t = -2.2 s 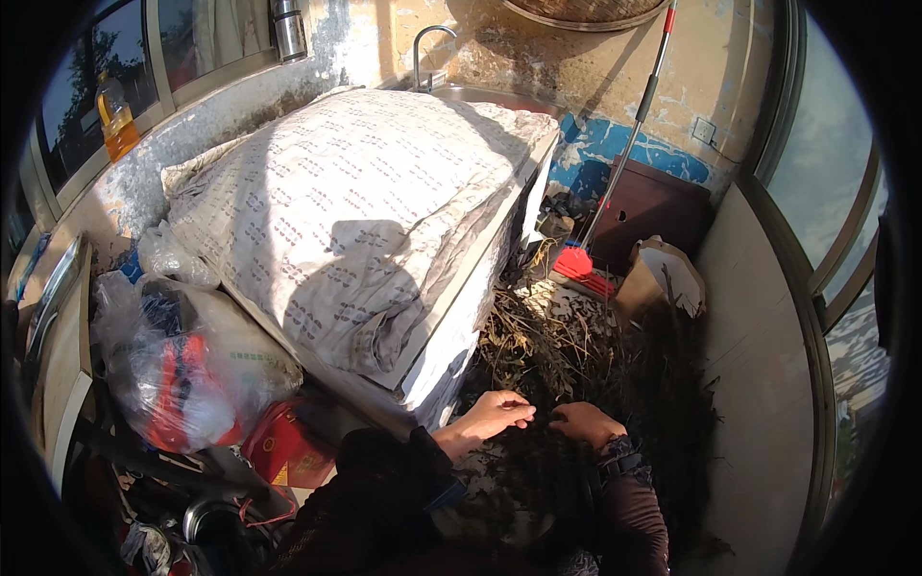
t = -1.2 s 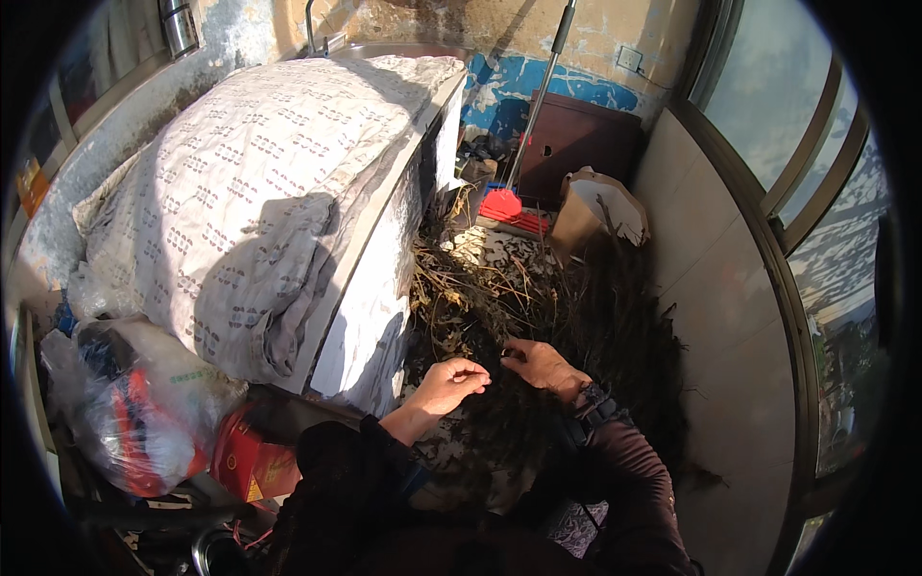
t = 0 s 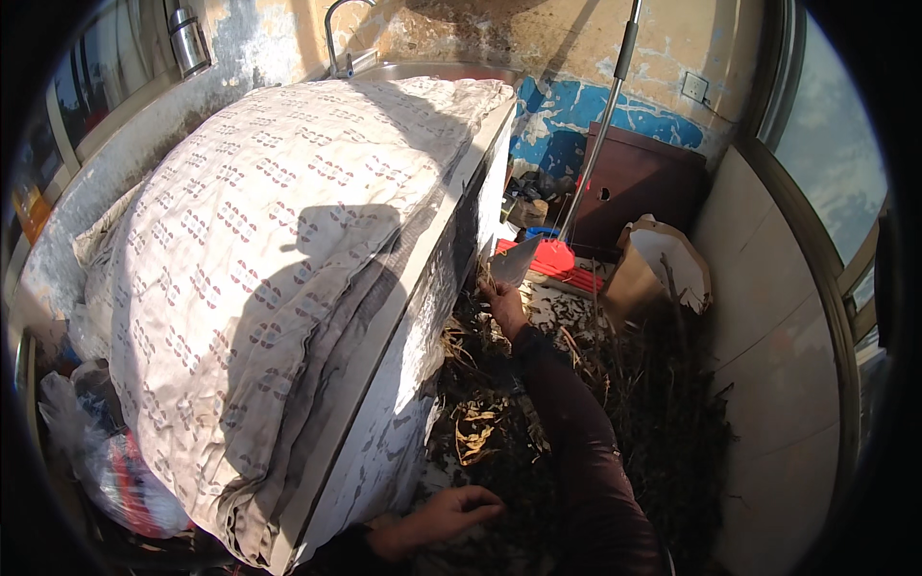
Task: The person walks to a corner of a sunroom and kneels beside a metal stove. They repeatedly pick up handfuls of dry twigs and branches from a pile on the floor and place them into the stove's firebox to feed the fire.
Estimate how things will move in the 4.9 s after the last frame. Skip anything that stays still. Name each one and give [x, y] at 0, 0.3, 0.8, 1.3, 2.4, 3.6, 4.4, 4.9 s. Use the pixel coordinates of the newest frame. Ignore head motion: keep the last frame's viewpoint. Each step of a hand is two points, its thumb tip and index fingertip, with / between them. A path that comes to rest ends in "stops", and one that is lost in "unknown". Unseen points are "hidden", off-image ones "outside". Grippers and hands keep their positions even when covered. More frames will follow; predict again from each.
bunch of dry yellowish leafy twigs: [475, 295] [468, 312] [467, 309] [453, 335] [481, 370] stops
handful of thin leafy stalks: hidden hidden hidden hidden hidden hidden [663, 438] [697, 433]
left hand: [498, 511]/[503, 505] [500, 513]/[505, 506] [500, 511]/[505, 505] [502, 514]/[506, 507] [504, 515]/[507, 519] [541, 519]/[542, 515] [507, 501]/[511, 497] [520, 505]/[522, 503]
right hand: [480, 281]/[480, 285] [459, 300]/[463, 299] [463, 311]/[476, 284] [444, 332]/[437, 312] [661, 487]/[679, 467] [684, 489]/[694, 472] [666, 500]/[675, 480] [706, 469]/[719, 462]

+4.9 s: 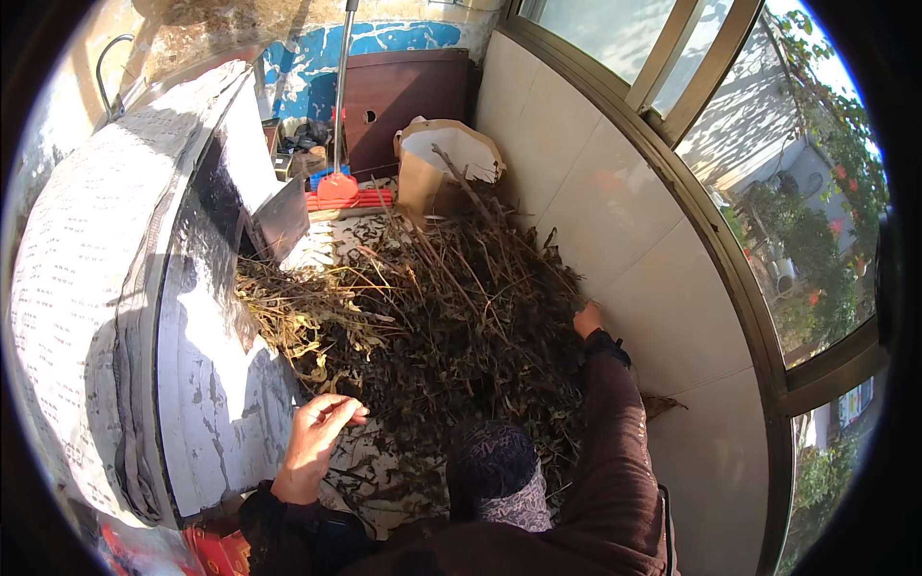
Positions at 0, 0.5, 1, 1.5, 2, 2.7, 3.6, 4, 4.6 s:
handful of thin leafy stalks: [545, 285] [548, 276] [606, 169] [496, 310] [509, 295] [433, 261] [374, 266] [352, 282] [352, 283]
right hand: [573, 313]/[584, 302] [582, 297]/[582, 303] [625, 212]/[626, 205] [498, 355]/[523, 323] [525, 343]/[539, 331] [466, 290]/[467, 280] [323, 281]/[321, 274] [277, 284]/[277, 278] [272, 302]/[248, 281]

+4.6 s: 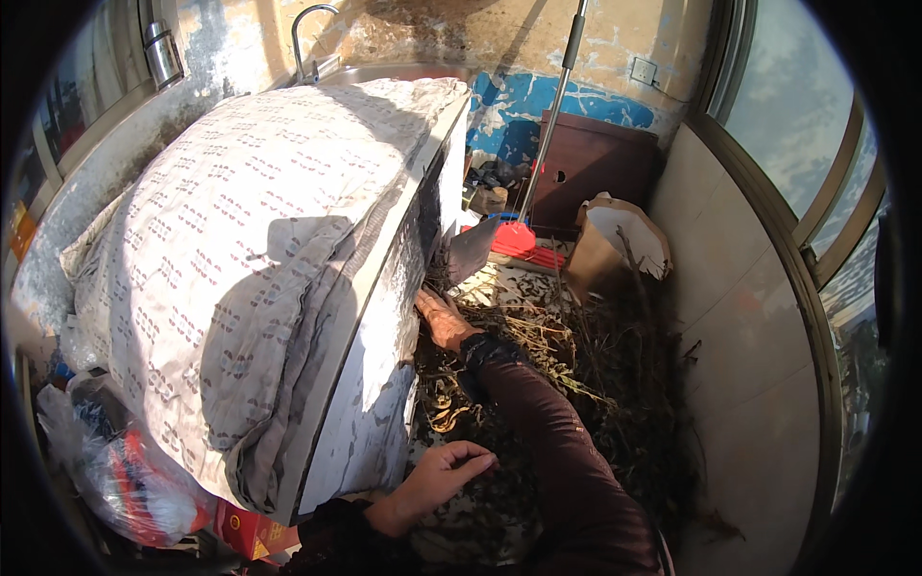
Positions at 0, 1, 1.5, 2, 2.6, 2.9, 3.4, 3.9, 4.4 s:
handful of thin leafy stalks: [511, 334] [525, 356] stops
bundle of long woody branches: hidden hidden hidden hidden hidden hidden [668, 415] [694, 412] [697, 401]
left hand: [488, 460]/[493, 460] [489, 454]/[491, 459] [495, 437]/[495, 447] [507, 441]/[505, 451] stops
right hand: [432, 323]/[415, 295] [660, 471]/[663, 466] [654, 449]/[673, 441] [634, 451]/[656, 442] [654, 461]/[675, 445] [649, 455]/[663, 447] [669, 431]/[675, 428] [695, 427]/[697, 425] [692, 412]/[692, 408]

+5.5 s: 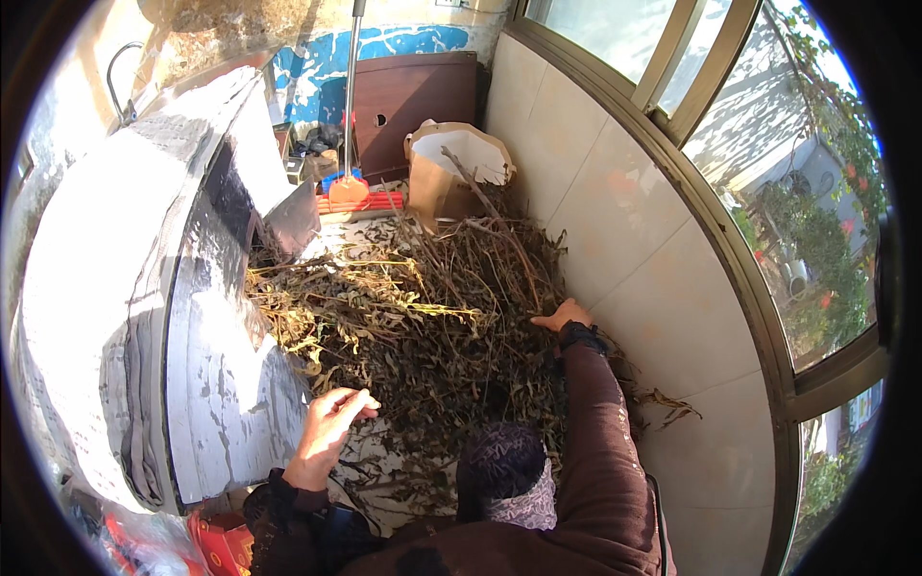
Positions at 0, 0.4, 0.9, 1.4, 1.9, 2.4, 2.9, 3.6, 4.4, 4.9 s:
bundle of long woody branches: [545, 310] [590, 296] [634, 274] [783, 191] [544, 156] [350, 292] [351, 339] [415, 343] [459, 296] [403, 296]
left hand: [364, 395]/[371, 400] [356, 393]/[363, 400] [338, 392]/[349, 396] [340, 386]/[353, 389] [361, 377]/[341, 333] [349, 343]/[315, 303] [319, 330]/[342, 330] [315, 341]/[345, 338] [331, 350]/[356, 341] [292, 373]/[334, 357]
right hand: [538, 320]/[573, 306] [581, 302]/[595, 308] [640, 271]/[638, 277] [807, 102]/[796, 129] [569, 70]/[562, 102] [376, 285]/[394, 273] [400, 393]/[385, 298] [504, 358]/[504, 296] [534, 316]/[524, 302] [459, 313]/[460, 310]

